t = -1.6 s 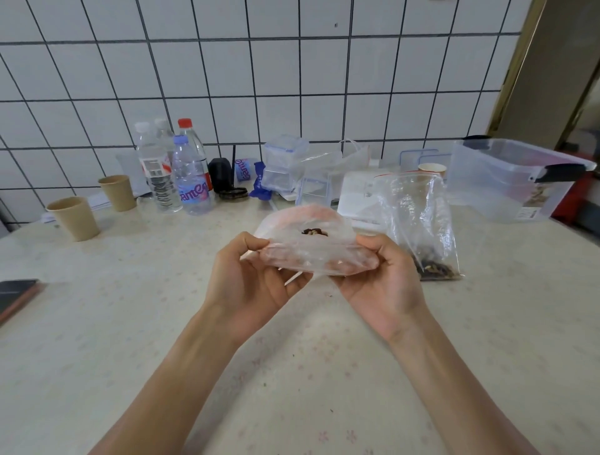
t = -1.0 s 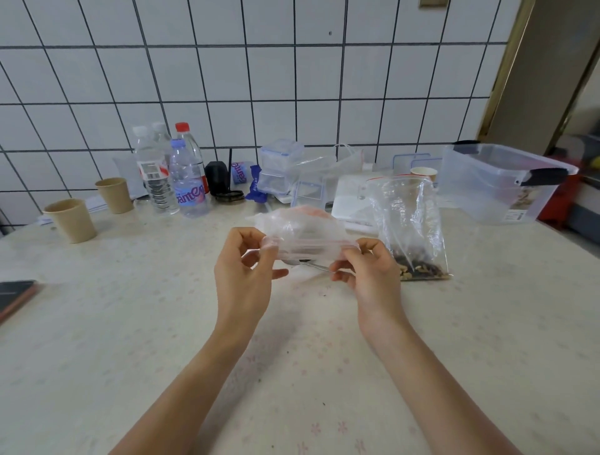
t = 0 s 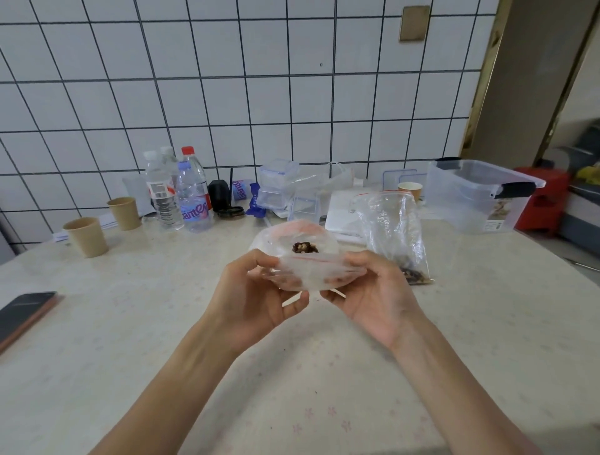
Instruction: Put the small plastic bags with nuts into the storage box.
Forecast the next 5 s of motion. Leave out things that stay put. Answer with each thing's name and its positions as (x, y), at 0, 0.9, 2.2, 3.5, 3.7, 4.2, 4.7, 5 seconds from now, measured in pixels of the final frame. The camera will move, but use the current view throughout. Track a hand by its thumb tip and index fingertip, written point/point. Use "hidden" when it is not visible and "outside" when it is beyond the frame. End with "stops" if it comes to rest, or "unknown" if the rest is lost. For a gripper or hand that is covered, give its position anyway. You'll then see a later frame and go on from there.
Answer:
small clear zip bag: (313, 272) (310, 276) (315, 276) (301, 329) (301, 329) (303, 322) stops
metal spoon: (305, 273) (305, 273) (305, 273) (305, 273) (305, 273) (303, 272) (308, 264) (317, 250)
left hand: (285, 266)/(303, 259) (283, 266)/(282, 279) (294, 275)/(288, 276) (294, 344)/(289, 316) (297, 339)/(290, 314) (263, 254)/(235, 260) (275, 251)/(268, 263) (265, 248)/(266, 257)
right hand: (340, 259)/(323, 254) (336, 264)/(333, 271) (328, 286)/(345, 280) (315, 328)/(304, 314) (312, 327)/(309, 319) (325, 271)/(329, 271) (316, 267)/(318, 263) (330, 236)/(327, 242)

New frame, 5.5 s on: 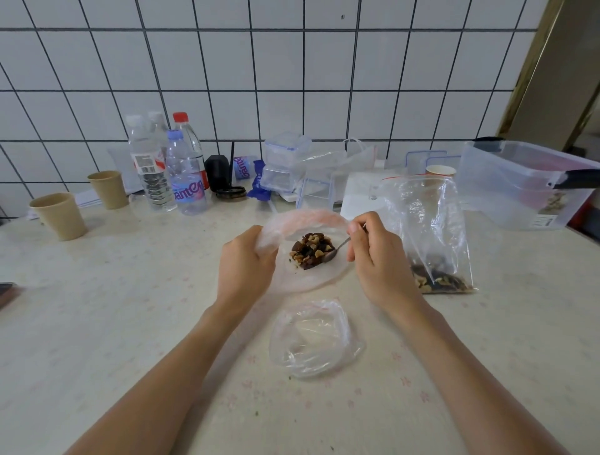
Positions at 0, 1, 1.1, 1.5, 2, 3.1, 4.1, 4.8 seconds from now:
white and pink plastic bag of nuts: (307, 250) (306, 249) (306, 248) (307, 249) (301, 249) (294, 244) (291, 249) (291, 249)
metal spoon: (342, 245) (341, 245) (341, 245) (339, 248) (333, 250) (326, 243) (377, 339) (359, 270)
left hand: (272, 238)/(271, 252) (279, 239)/(274, 246) (277, 240)/(271, 249) (275, 247)/(273, 253) (278, 236)/(275, 244) (282, 244)/(253, 211) (297, 312)/(294, 321) (264, 260)/(235, 277)
right hand: (354, 224)/(351, 238) (359, 230)/(348, 242) (362, 232)/(348, 241) (360, 234)/(346, 243) (358, 237)/(342, 243) (357, 240)/(341, 242) (411, 325)/(391, 342) (410, 253)/(391, 265)

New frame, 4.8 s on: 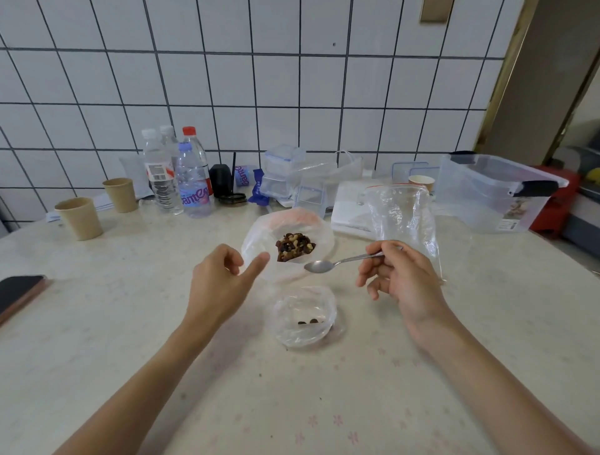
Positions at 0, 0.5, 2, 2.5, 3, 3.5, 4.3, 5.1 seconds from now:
small clear zip bag: (304, 316) (304, 316) (304, 316) (304, 316) (316, 326) stops
metal spoon: (343, 261) (322, 246) (318, 250) (334, 241) (348, 307) (348, 295) (310, 247) (303, 251)
left hand: (266, 253)/(241, 267) (281, 259)/(256, 241) (273, 246)/(249, 225) (274, 265)/(268, 271) (293, 296)/(295, 311) (286, 295)/(283, 307) (275, 243)/(255, 243) (269, 240)/(270, 239)
right hand: (384, 247)/(369, 256) (340, 229)/(328, 242) (341, 243)/(327, 248) (370, 231)/(352, 238) (375, 289)/(358, 303) (382, 272)/(366, 286) (322, 233)/(310, 244) (319, 243)/(310, 246)

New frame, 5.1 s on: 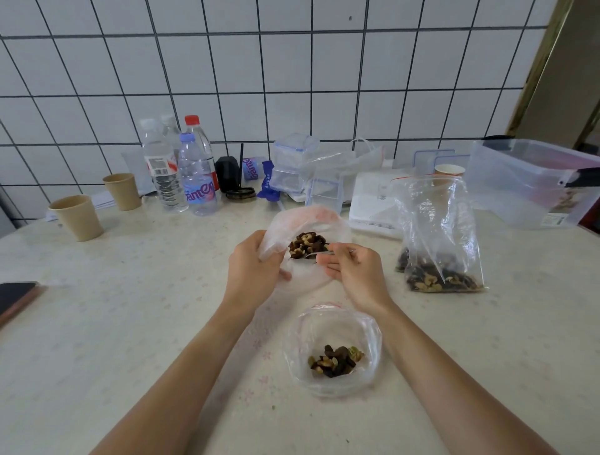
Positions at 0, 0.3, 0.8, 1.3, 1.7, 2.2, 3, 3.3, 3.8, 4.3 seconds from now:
metal spoon: (320, 253) (324, 251) (330, 248) (359, 248) (390, 300) (384, 346) (350, 244) (338, 248) (328, 252) (331, 251)
left hand: (282, 242)/(283, 241) (261, 253)/(276, 238) (293, 238)/(264, 224) (285, 246)/(271, 227) (309, 314)/(304, 309) (309, 303)/(310, 318) (276, 227)/(237, 229) (286, 236)/(263, 230) (277, 241)/(289, 233) (265, 248)/(280, 232)
right hand: (339, 245)/(328, 248) (342, 245)/(333, 247) (352, 246)/(339, 245) (402, 243)/(381, 247) (456, 283)/(425, 292) (423, 361)/(393, 349) (387, 225)/(369, 238) (360, 232)/(350, 243) (342, 244)/(335, 247) (353, 246)/(340, 247)

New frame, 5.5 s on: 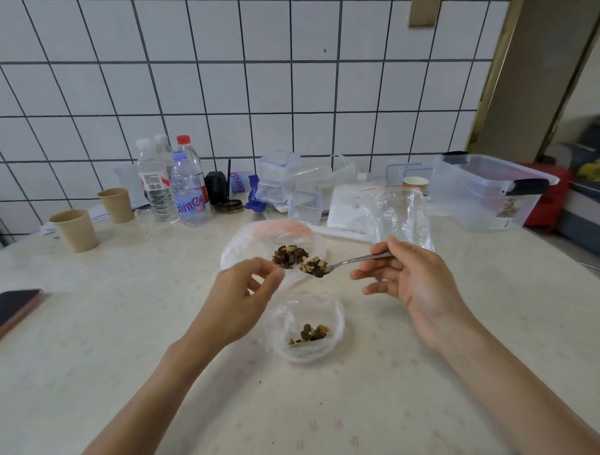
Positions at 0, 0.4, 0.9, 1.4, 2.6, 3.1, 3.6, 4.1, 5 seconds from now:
white and pink plastic bag of nuts: (274, 251) (274, 251) (274, 251) (274, 251) (287, 257) (287, 257) (284, 258) stops
metal spoon: (345, 262) (361, 307) (350, 299) (330, 243) (317, 254) (319, 253) (314, 255) (334, 246) (346, 306)
left hand: (281, 269)/(284, 271) (307, 290)/(310, 298) (301, 294)/(297, 298) (287, 232)/(287, 229) (295, 233)/(294, 233) (286, 233)/(297, 229) (281, 230)/(282, 216) (277, 234)/(275, 227) (296, 294)/(294, 298)
right hand: (389, 239)/(370, 253) (394, 283)/(375, 297) (380, 273)/(365, 292) (369, 223)/(352, 235) (328, 246)/(321, 251) (341, 242)/(326, 250) (339, 245)/(325, 253) (372, 232)/(355, 242) (371, 298)/(356, 307)

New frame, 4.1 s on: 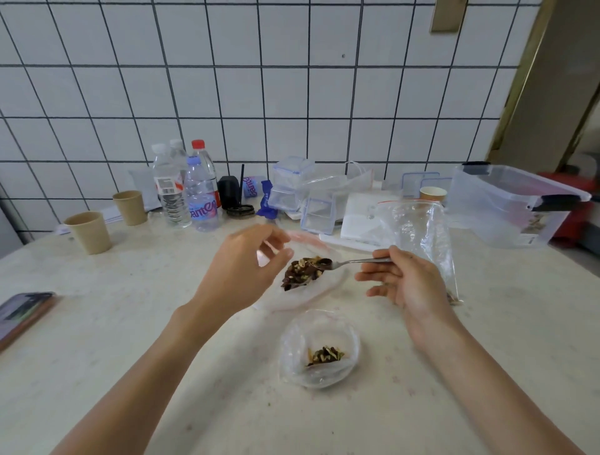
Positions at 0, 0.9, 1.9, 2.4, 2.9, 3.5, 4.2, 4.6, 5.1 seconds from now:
metal spoon: (349, 262) (363, 332) (329, 253) (329, 264) (336, 269) (339, 267) (362, 280) (365, 326) (367, 334)
left hand: (291, 248)/(289, 240) (308, 312)/(306, 316) (276, 254)/(274, 257) (283, 268)/(278, 272) (292, 271)/(298, 270) (291, 264)/(284, 241) (300, 298)/(295, 315) (313, 317)/(311, 327) (302, 319)/(300, 326)
right hand: (390, 249)/(371, 258) (392, 326)/(374, 333) (338, 245)/(331, 252) (345, 250)/(336, 261) (352, 257)/(340, 267) (366, 255)/(350, 265) (396, 259)/(377, 273) (394, 308)/(377, 324) (401, 319)/(381, 332)

